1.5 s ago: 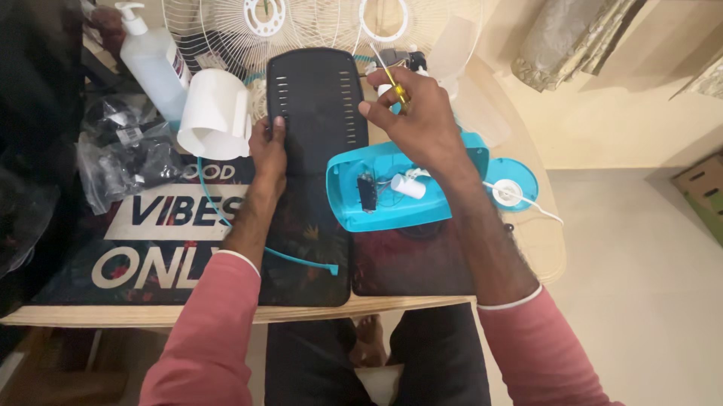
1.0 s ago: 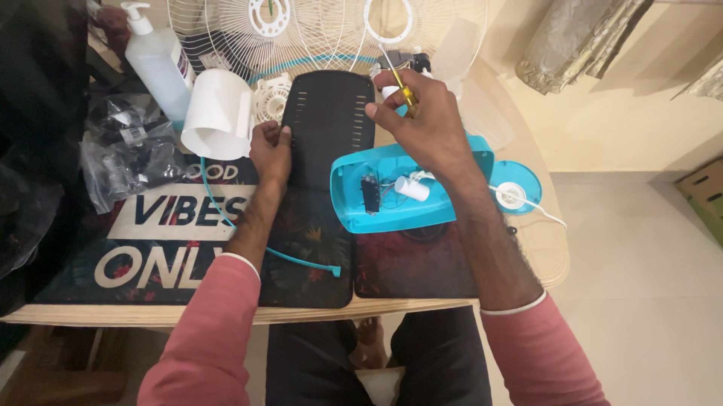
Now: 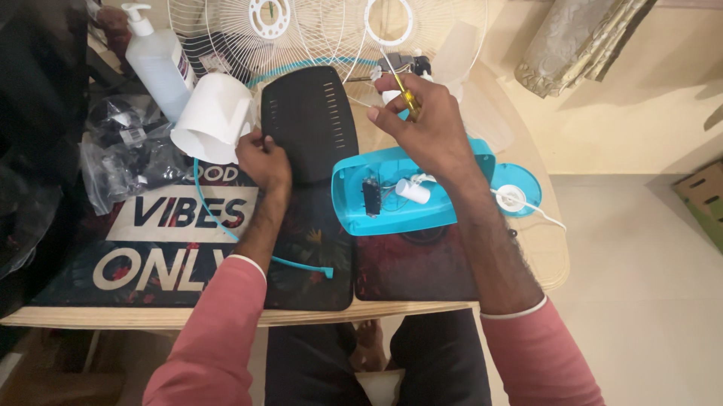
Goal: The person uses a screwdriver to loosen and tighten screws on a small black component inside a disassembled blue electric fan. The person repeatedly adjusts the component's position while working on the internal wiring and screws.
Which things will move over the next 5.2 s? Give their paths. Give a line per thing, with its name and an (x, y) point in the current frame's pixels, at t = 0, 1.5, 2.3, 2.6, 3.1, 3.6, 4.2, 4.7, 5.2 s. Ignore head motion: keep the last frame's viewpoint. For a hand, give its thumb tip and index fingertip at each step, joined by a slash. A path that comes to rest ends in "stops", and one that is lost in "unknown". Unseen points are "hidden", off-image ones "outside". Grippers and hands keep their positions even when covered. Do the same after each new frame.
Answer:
yellow-handled screwdriver: (407, 97) (471, 174) (442, 221) (449, 223) (447, 224) (459, 219) (454, 221) stops
black vented base cover: (310, 118) (309, 136) stops
left hand: (268, 139)/(258, 135) (331, 177)/(330, 178) (347, 182)/(351, 179) (348, 184)/(350, 179) (348, 183)/(349, 175) (346, 182)/(347, 181) (419, 236)/(421, 228) (421, 211)/(415, 196) (434, 200)/(422, 190)
right hand: (372, 113)/(380, 89) (446, 154)/(443, 157) (420, 208)/(437, 190) (420, 212)/(436, 193) (423, 210)/(436, 191) (448, 219)/(454, 195) (446, 215)/(453, 205) (446, 211)/(450, 205) (449, 207)/(448, 203)

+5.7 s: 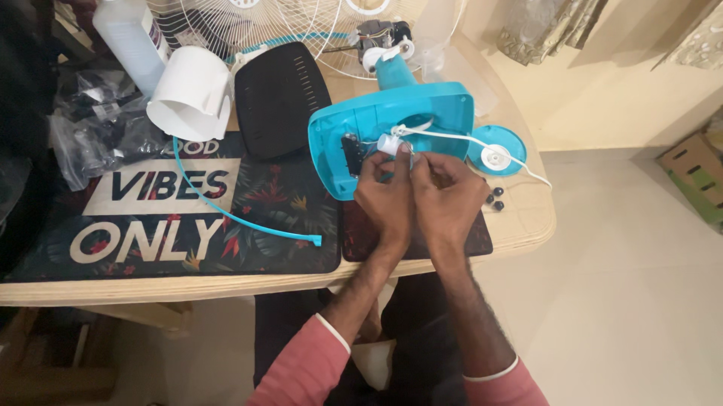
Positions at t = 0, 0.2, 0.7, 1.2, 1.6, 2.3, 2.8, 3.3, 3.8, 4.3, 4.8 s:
left hand: (405, 147)/(394, 155) (406, 148)/(394, 153) (410, 146)/(398, 156) (413, 152)/(400, 154) (411, 158)/(400, 153) (411, 152)/(400, 156) (413, 155)/(400, 158) (412, 154)/(400, 158) (411, 156)/(399, 153) stops
right hand: (419, 156)/(423, 154) (418, 158)/(422, 155) (413, 154)/(417, 154) (409, 153)/(413, 157) (393, 155)/(405, 164) (410, 154)/(416, 158) (414, 159)/(419, 161) (410, 154)/(416, 158) (412, 148)/(408, 167) (412, 157)/(407, 168) (410, 150)/(413, 153)

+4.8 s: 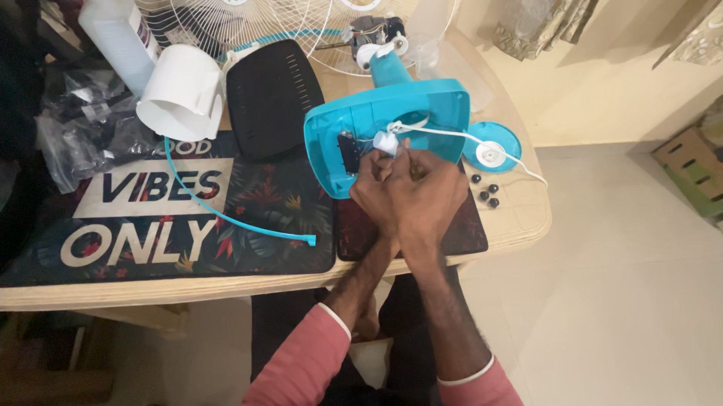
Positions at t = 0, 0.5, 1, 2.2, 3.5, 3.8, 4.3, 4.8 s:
yellow-handled screwdriver: (412, 168) (405, 171) (420, 166) (412, 167) (417, 164) (410, 159) (420, 165) (421, 181)
right hand: (402, 147)/(406, 149) (382, 158)/(400, 162) (408, 156)/(413, 155) (409, 153)/(403, 153) (408, 149)/(413, 151) (389, 153)/(407, 163) (402, 154)/(418, 152) (414, 148)/(404, 157)

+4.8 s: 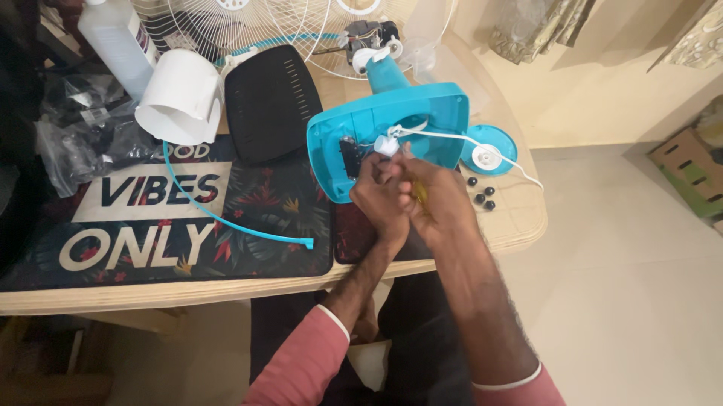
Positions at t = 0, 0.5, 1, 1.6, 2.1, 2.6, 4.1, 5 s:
yellow-handled screwdriver: (416, 185) (415, 169) (415, 175) (416, 183) (409, 173) hidden (434, 175) (420, 175)
left hand: (396, 164)/(389, 155) (402, 156)/(392, 153) (407, 164)/(393, 155) (401, 155)/(388, 154) (406, 160)/(391, 155) (402, 151)/(394, 157) (390, 166)/(390, 163) (348, 198)/(340, 174)
right hand: (408, 153)/(398, 162) (403, 154)/(407, 160) (375, 158)/(399, 170) (409, 168)/(404, 156) (407, 161)/(392, 168) (378, 162)/(400, 171) (420, 177)/(421, 169) (410, 179)/(410, 165)

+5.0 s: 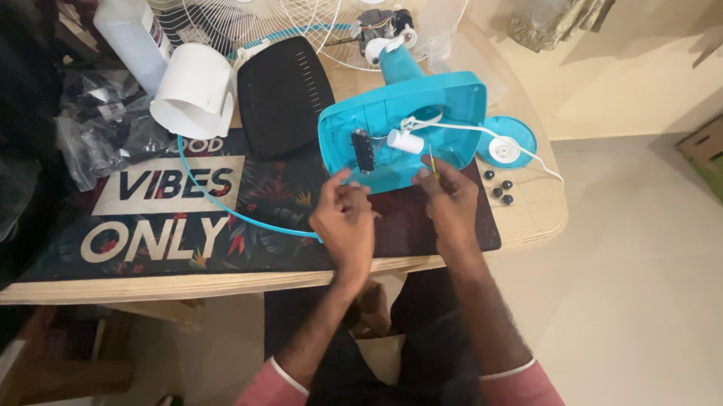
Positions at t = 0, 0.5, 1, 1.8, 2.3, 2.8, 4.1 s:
yellow-handled screwdriver: (434, 170) (410, 197) (385, 204) (384, 208) (375, 195) (374, 195) (368, 194)
right hand: (423, 175)/(423, 160) (404, 195)/(410, 195) (381, 201)/(386, 196) (377, 202)/(381, 197) (385, 198)/(373, 214) (375, 195)/(370, 208) (370, 195)/(369, 207)

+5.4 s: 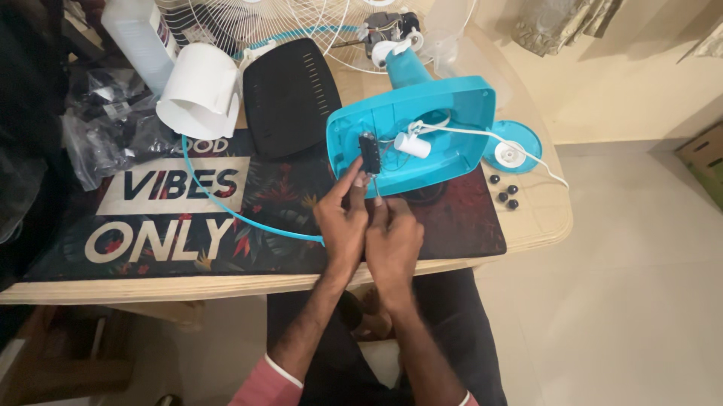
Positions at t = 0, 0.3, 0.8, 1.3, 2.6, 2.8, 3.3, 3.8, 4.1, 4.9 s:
yellow-handled screwdriver: (378, 197) (377, 195) (380, 197) (529, 175) (519, 142) (508, 157) (438, 168) (442, 170) (446, 166) (437, 164)
right hand: (381, 200)/(381, 205) (380, 198)/(373, 208) (388, 197)/(370, 208) (495, 158)/(496, 164) (500, 128)/(509, 140) (478, 142)/(490, 156) (412, 161)/(429, 142) (418, 165)/(424, 158) (425, 163)/(431, 154) (404, 171)/(422, 148)

